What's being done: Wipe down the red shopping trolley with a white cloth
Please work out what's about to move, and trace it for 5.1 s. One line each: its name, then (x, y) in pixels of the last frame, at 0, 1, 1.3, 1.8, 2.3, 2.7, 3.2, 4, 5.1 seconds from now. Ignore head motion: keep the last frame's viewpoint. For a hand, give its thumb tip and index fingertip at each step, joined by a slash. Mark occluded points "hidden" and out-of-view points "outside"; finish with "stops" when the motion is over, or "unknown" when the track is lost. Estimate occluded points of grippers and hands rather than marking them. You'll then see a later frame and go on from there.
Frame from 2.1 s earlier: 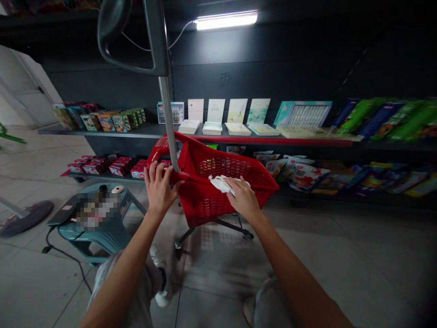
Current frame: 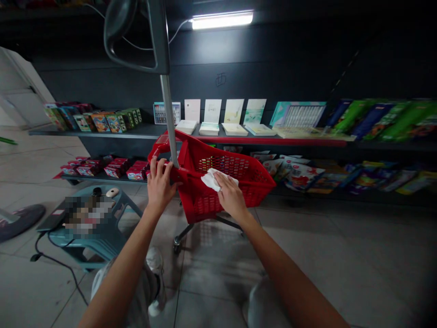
white cloth: (214, 179) (243, 194) (207, 205) (195, 196) (251, 185) (237, 178) (255, 178) (241, 178) hidden
right hand: (222, 190)/(214, 174) (227, 194)/(226, 195) (202, 202)/(205, 203) (194, 195)/(194, 191) (247, 185)/(248, 180) (244, 188)/(239, 174) (261, 187)/(258, 176) (243, 187)/(238, 174) unknown

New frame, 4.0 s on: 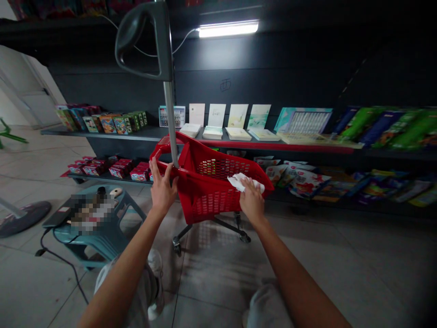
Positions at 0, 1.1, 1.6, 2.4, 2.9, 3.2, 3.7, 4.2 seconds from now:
white cloth: (243, 182) hidden hidden (224, 195) (235, 179) (218, 177) (257, 187) (257, 191)
left hand: (175, 179)/(173, 163) (174, 179)/(173, 163) (175, 180)/(173, 162) (172, 177)/(171, 162) (174, 177)/(173, 163) (179, 177)/(172, 163) (177, 176)/(168, 161) (187, 186)/(169, 167)

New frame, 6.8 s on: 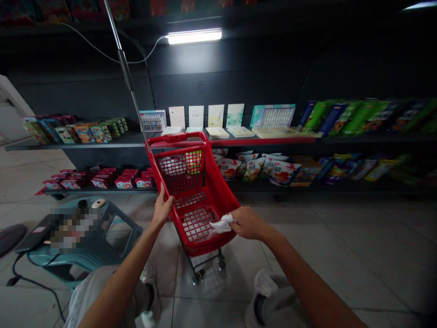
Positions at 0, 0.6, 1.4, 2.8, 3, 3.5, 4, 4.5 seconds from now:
red shopping trolley: (191, 196) (199, 199) (197, 199) (217, 202) (221, 202) (217, 201) (207, 206) (205, 205)
white cloth: (223, 223) (228, 219) (224, 196) (285, 160) (285, 165) (253, 187) (242, 186) (233, 146)
left hand: (172, 197)/(164, 181) (174, 194)/(172, 185) (224, 272)/(209, 259) (237, 273)/(227, 268) (242, 276)/(231, 271) (238, 274)/(239, 272) (182, 196)/(178, 180) (179, 196)/(177, 181)
right hand: (231, 223)/(229, 226) (237, 235)/(223, 227) (230, 207)/(222, 203) (294, 170)/(289, 167) (276, 179)/(274, 173) (257, 202)/(248, 189) (246, 201)/(238, 188) (226, 155)/(226, 149)

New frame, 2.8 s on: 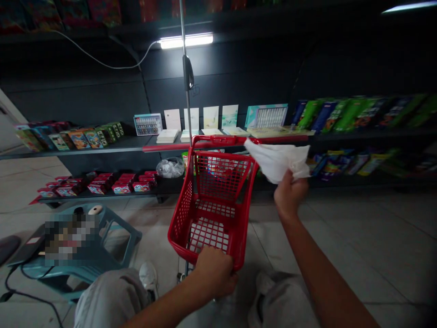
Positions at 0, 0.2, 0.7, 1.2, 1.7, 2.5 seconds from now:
red shopping trolley: (214, 204) (218, 204) (214, 203) (204, 208) (203, 208) (201, 209)
white cloth: (279, 160) (279, 165) (249, 188) (239, 187) (228, 148) (210, 167)
left hand: (237, 276)/(227, 270) (241, 279)/(231, 274) (238, 276)/(239, 274) (179, 200)/(175, 184) stops
right hand: (288, 170)/(283, 166) (271, 179)/(269, 173) (254, 202)/(245, 190) (243, 202)/(234, 189) (222, 157)/(221, 151) (211, 177)/(209, 168)

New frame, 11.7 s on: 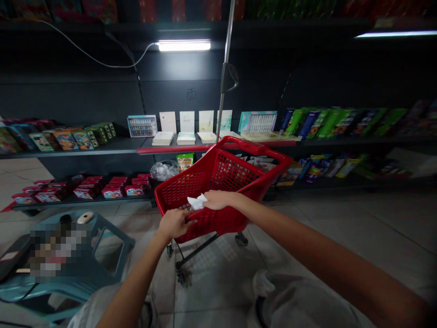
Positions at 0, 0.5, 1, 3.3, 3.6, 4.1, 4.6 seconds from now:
white cloth: hidden (246, 171) (243, 198) (259, 193) (239, 186) (228, 186) (267, 167)
left hand: (195, 220)/(191, 220) (189, 215)/(188, 210) (193, 215)/(190, 212) (182, 212)/(180, 206) (184, 211)/(181, 208) (175, 207)/(178, 213) (171, 206)/(174, 212)

